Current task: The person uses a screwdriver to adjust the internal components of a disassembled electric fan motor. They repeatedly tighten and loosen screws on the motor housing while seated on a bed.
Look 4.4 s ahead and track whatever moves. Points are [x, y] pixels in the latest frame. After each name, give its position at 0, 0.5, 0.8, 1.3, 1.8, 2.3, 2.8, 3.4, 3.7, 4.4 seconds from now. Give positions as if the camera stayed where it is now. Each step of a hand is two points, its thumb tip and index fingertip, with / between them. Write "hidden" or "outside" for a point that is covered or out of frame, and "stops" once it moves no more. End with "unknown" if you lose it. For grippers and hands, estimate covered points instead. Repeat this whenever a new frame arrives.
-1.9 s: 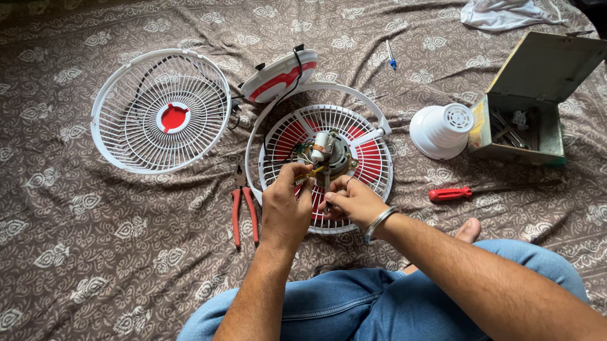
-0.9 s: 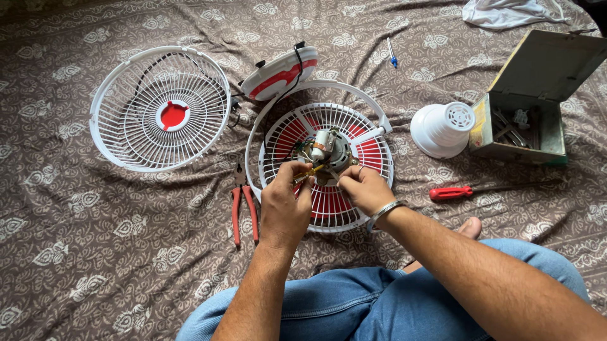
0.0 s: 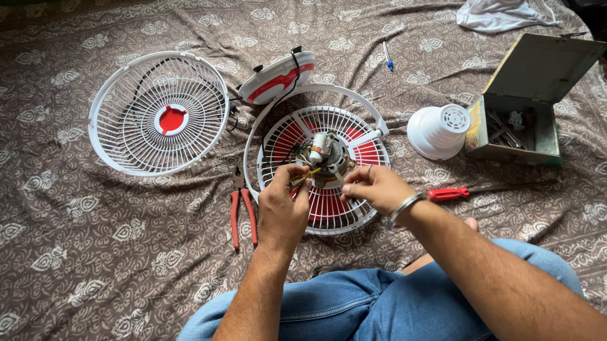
small metal wrench: [343, 186] [324, 190] [323, 190] [333, 187] [338, 177] [343, 166] [383, 156] [330, 190] [326, 189] [331, 186]
right hand: [344, 188]/[342, 184] [326, 195]/[325, 193] [323, 194]/[323, 192] [332, 189]/[328, 189] [343, 176]/[337, 178] [346, 166]/[347, 163] [387, 144]/[380, 153] [330, 194]/[327, 192] [327, 196]/[323, 193] [332, 190]/[329, 191]

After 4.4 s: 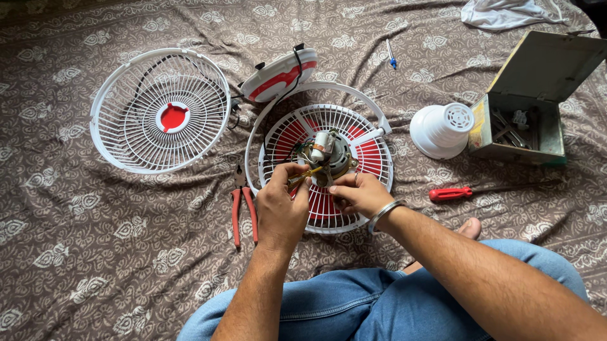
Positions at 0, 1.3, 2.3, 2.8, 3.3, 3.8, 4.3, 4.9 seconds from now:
small metal wrench: [332, 185] [354, 166] [338, 181] [353, 165] [349, 174] [340, 183] stops
right hand: [333, 188]/[330, 189] [358, 164]/[356, 165] [339, 185]/[337, 184] [359, 164]/[355, 165] [352, 175]/[349, 177] [341, 188]/[340, 185] [337, 190]/[334, 187] [337, 189]/[334, 186]

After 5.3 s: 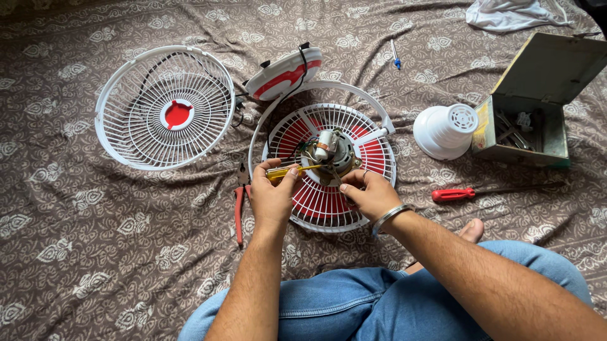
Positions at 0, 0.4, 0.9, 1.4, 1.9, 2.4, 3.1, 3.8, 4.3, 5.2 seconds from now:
small metal wrench: [340, 182] [346, 170] [348, 163] [346, 188] [330, 188] [337, 182] [345, 171] [344, 168] [340, 183] [325, 189]
right hand: [342, 186]/[340, 184] [351, 169]/[349, 167] [352, 160]/[350, 158] [347, 186]/[344, 188] [331, 191]/[329, 191] [343, 187]/[339, 188] [351, 168]/[349, 170] [351, 168]/[350, 167] [345, 182]/[338, 181] [326, 189]/[324, 187]

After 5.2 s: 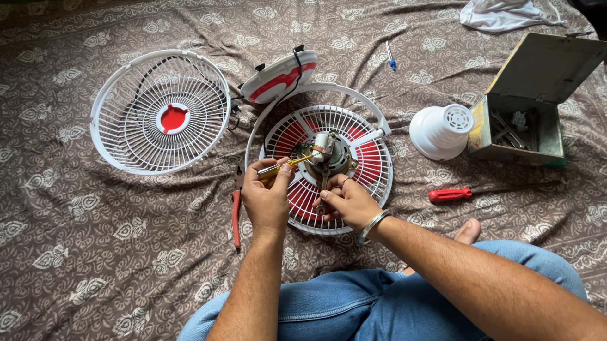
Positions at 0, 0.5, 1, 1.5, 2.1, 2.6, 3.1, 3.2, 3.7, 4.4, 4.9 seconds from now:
small metal wrench: [323, 190] [337, 178] [343, 179] [323, 189] [326, 186] [338, 178] [342, 171] [345, 168] [332, 190] [332, 185] [343, 163]
right hand: [324, 190]/[322, 188] [342, 179]/[340, 178] [346, 179]/[340, 181] [323, 192]/[321, 193] [325, 188]/[322, 190] [344, 176]/[340, 180] [347, 173]/[349, 169] [352, 173]/[353, 169] [334, 190]/[332, 190] [337, 186]/[332, 185] [349, 164]/[347, 161]

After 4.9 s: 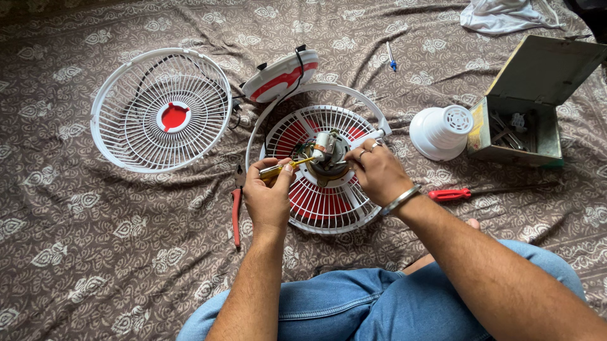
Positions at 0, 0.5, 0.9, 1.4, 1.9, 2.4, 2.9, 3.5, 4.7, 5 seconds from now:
small metal wrench: [344, 162] [337, 189] [325, 187] [338, 176] [352, 164] [328, 190] [325, 188] [333, 180] [333, 191] [330, 189]
right hand: [350, 162]/[348, 160] [337, 191]/[337, 192] [325, 189]/[324, 189] [342, 177]/[339, 176] [357, 159]/[355, 159] [331, 189]/[329, 190] [327, 188]/[325, 188] [334, 181]/[331, 185] [335, 182]/[334, 194] [335, 184]/[330, 191]

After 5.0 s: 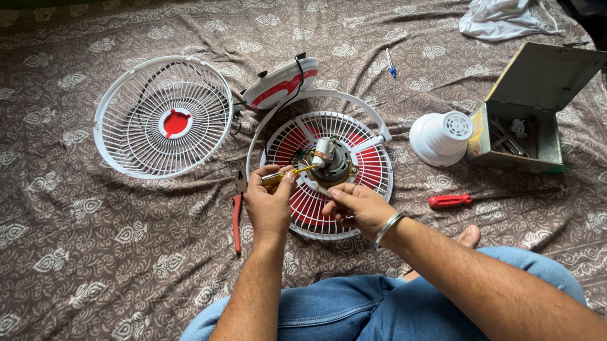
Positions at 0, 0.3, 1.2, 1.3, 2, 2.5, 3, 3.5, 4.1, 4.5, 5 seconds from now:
small metal wrench: [330, 195] [328, 196] [326, 193] [326, 193] [342, 178] [338, 194] [327, 193] [332, 190] [349, 175] [330, 197] [327, 191]
right hand: [335, 191]/[330, 197] [334, 193]/[330, 197] [327, 194]/[328, 194] [327, 193]/[328, 193] [347, 177]/[343, 179] [341, 195]/[339, 196] [329, 193]/[327, 194] [334, 189]/[331, 191] [350, 173]/[345, 175] [331, 195]/[329, 197] [330, 189]/[326, 191]

